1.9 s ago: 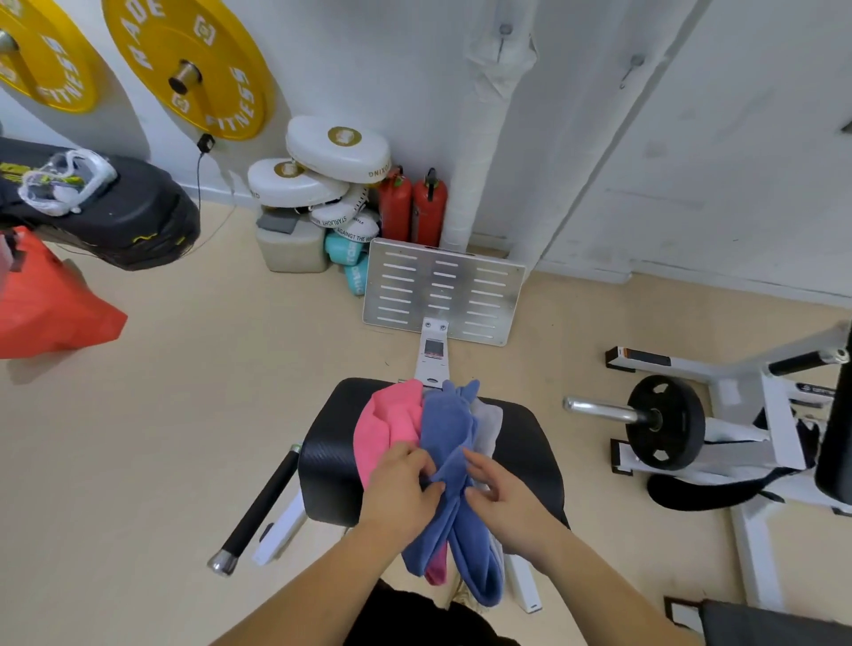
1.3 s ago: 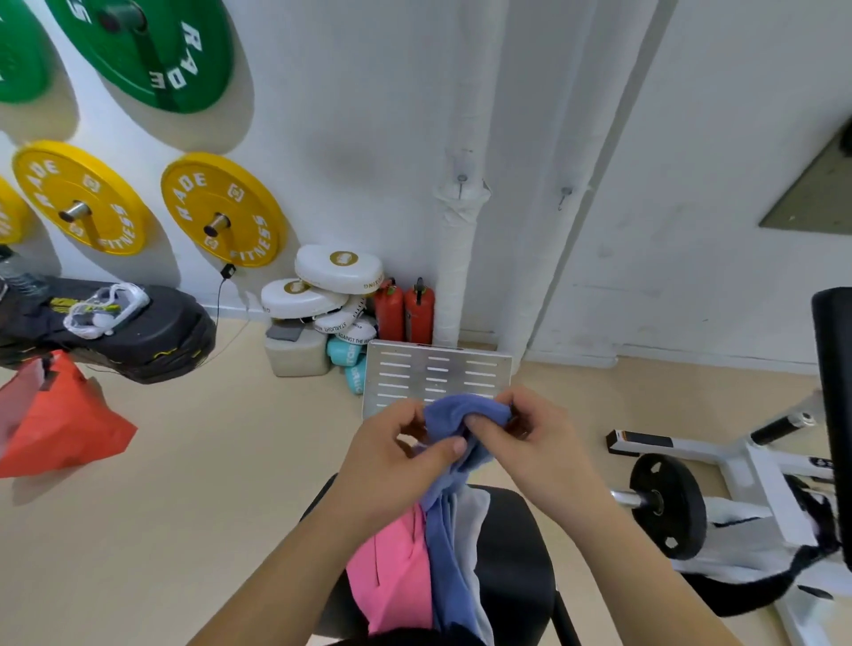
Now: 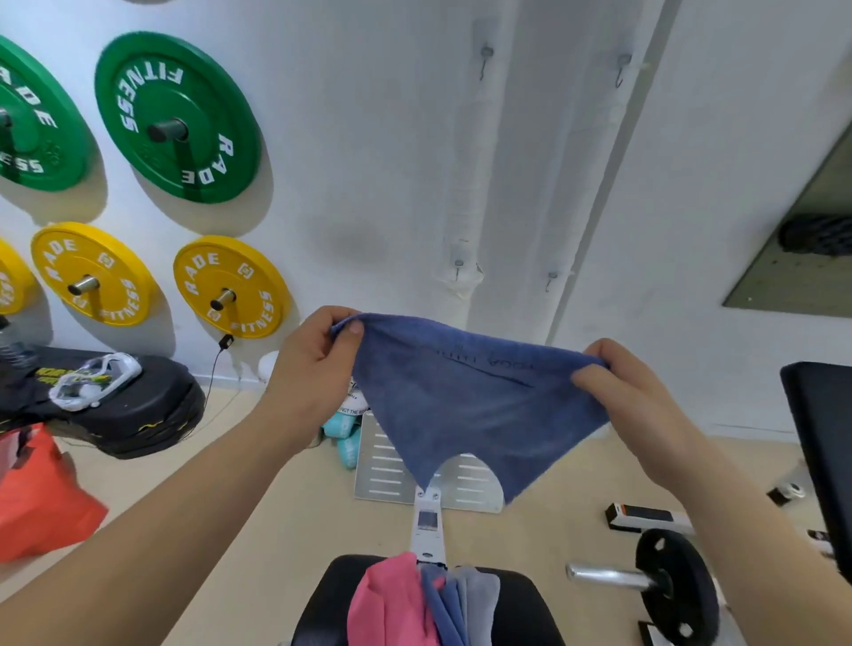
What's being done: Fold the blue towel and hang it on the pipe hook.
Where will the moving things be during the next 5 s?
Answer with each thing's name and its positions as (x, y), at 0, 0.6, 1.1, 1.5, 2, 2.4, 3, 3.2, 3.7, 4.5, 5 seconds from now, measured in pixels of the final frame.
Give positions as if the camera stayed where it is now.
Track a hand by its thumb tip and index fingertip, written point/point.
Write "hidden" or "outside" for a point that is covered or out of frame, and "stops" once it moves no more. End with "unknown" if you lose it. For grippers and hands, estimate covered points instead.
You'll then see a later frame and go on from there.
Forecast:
blue towel: (466, 400) outside outside outside (422, 627) (419, 635) (419, 603) (429, 602) (468, 582) (454, 549) (446, 565)
left hand: (351, 320)/(366, 318) (299, 645)/outside outside outside (355, 541)/(359, 551) (362, 563)/(360, 567) (367, 543)/(370, 543) (358, 535)/(360, 535) (343, 521)/(345, 523) (345, 480)/(348, 480) (335, 610)/(337, 607)
right hand: (574, 371)/(588, 386) outside outside outside (498, 557)/(496, 563) (487, 570)/(487, 576) (484, 546)/(484, 543) (499, 543)/(503, 544) (579, 553)/(582, 534) (572, 489)/(579, 493) (557, 596)/(573, 596)

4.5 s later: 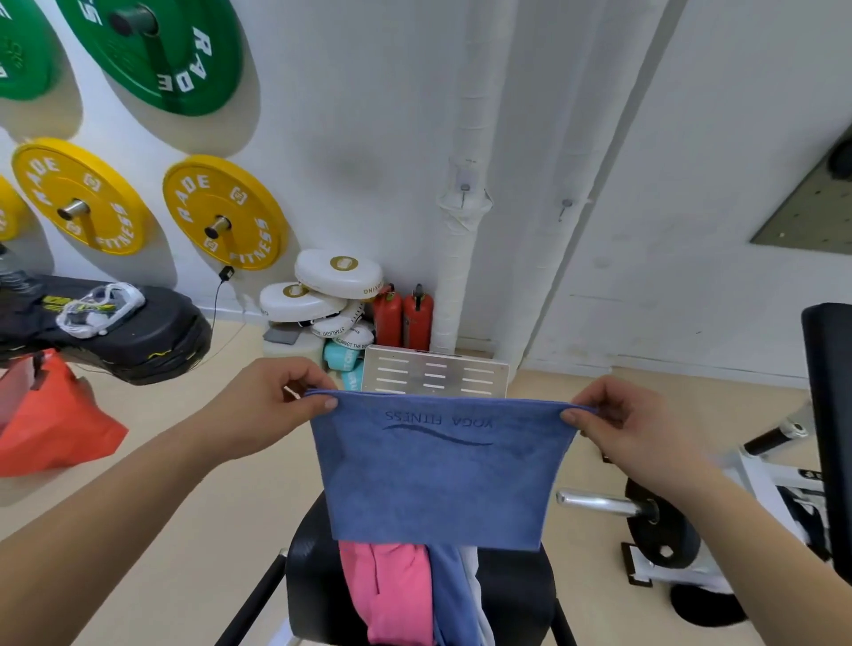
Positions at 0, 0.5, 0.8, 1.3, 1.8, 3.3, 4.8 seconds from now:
blue towel: (439, 469) (432, 484) (429, 596) (427, 574) (421, 560) (331, 542) (370, 543)
left hand: (328, 400)/(331, 399) (321, 521)/(323, 518) (307, 635)/(306, 643) (332, 534)/(336, 538) (357, 504)/(357, 505) (288, 485)/(274, 492) (335, 532)/(326, 530)
right hand: (567, 415)/(574, 418) (543, 516)/(559, 517) outside (517, 571)/(528, 579) (504, 537)/(509, 543) (401, 524)/(401, 521) (351, 561)/(360, 524)

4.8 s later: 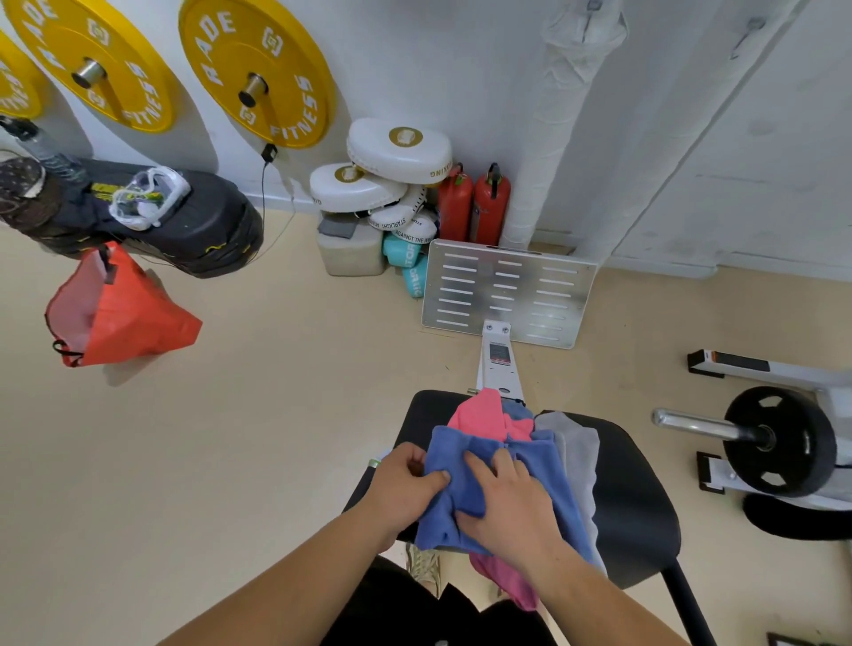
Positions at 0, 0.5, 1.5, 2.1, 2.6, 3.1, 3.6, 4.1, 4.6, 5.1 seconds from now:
blue towel: (479, 486) (506, 487) (509, 566) outside (44, 401) (31, 114) outside outside hidden hidden
left hand: (442, 474)/(429, 468) (490, 476)/(493, 446) (488, 590)/(504, 535) outside outside (1, 103)/outside outside outside unknown
right hand: (461, 504)/(463, 461) (531, 490)/(509, 480) (524, 627)/(519, 494) outside (115, 392)/(99, 360) (87, 111)/(54, 52) outside outside unknown

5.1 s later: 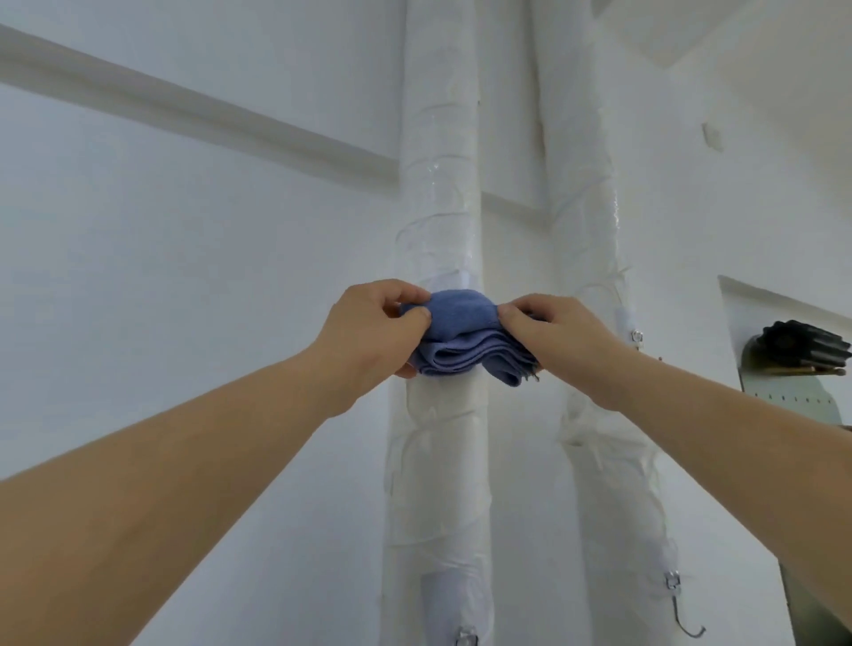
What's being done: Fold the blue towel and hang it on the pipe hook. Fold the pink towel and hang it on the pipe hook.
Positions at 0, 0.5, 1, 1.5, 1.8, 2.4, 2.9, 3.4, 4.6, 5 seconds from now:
blue towel: (466, 336) (481, 351) (482, 360) (474, 343) (470, 343) hidden hidden hidden hidden hidden
left hand: (419, 311)/(429, 299) (430, 325)/(470, 303) (437, 341)/(455, 336) (426, 337)/(421, 284) (402, 367)/(394, 328) outside unknown
right hand: (502, 311)/(498, 335) (501, 313)/(475, 317) (510, 324)/(504, 337) (532, 304)/(522, 286) (527, 336)/(519, 309) outside unknown

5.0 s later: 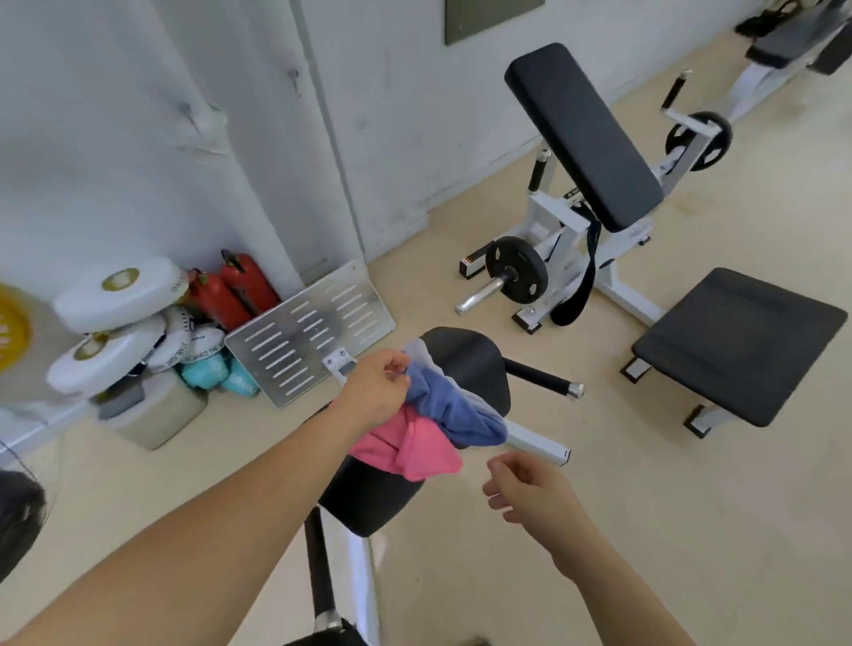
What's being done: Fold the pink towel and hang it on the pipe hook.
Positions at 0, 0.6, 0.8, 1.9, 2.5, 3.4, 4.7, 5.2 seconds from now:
pink towel: (406, 449) (387, 431) (395, 435) (366, 306) (365, 339) (376, 373) (301, 256) (400, 409)
left hand: (400, 381)/(407, 365) (355, 442)/(346, 432) (360, 431)/(357, 439) (318, 315)/(334, 299) (352, 293)/(358, 269) (322, 321)/(327, 298) (96, 288)/(107, 236) (351, 526)/(370, 502)
right hand: (496, 467)/(488, 479) (437, 411)/(435, 425) (437, 385)/(436, 400) (416, 158)/(409, 151) (370, 304)/(323, 282) (340, 322)/(326, 317) (386, 109)/(361, 88) (525, 347)/(520, 361)

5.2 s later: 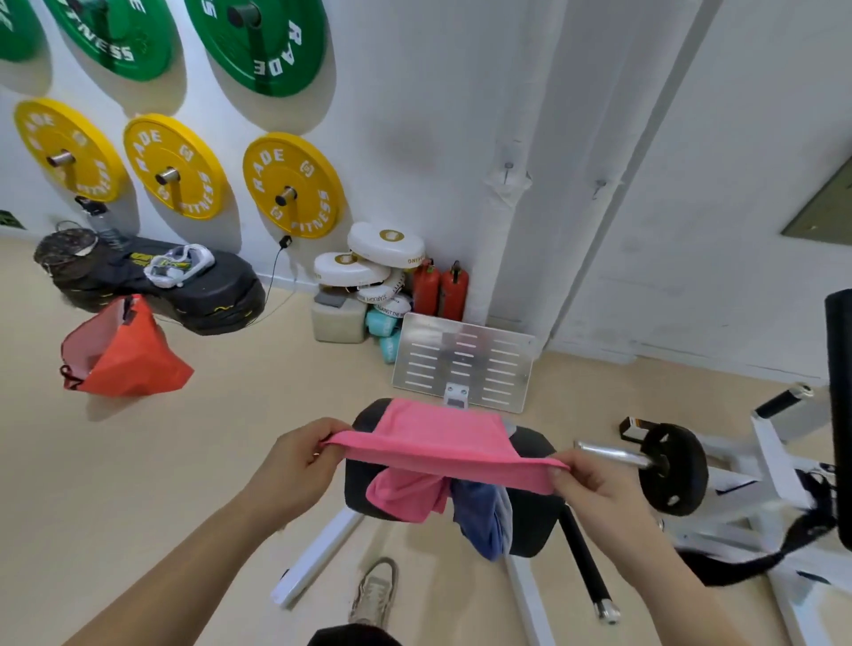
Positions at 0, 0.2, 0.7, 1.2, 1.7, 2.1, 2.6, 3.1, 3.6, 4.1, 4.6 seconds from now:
pink towel: (443, 442) (435, 495) (437, 512) (443, 438) (440, 425) (442, 432) (458, 423) (499, 406) (533, 396) (504, 397) (466, 318)
left hand: (337, 446)/(358, 446) (315, 505)/(334, 513) (326, 503)/(344, 512) (371, 397)/(380, 402) (393, 381)/(390, 385) (392, 405)/(393, 401) (446, 393)/(445, 389) (518, 366)/(520, 339) (502, 369)/(488, 371) (438, 382)/(423, 371) (383, 290)/(398, 285)
right hand: (554, 475)/(535, 475) (546, 526)/(534, 547) (544, 512)/(528, 517) (509, 396)/(501, 403) (496, 393)/(494, 397) (490, 405)/(491, 407) (495, 407)/(492, 394) (526, 359)/(525, 362) (568, 342)/(570, 358) (579, 361)/(581, 362) (542, 314)/(549, 304)

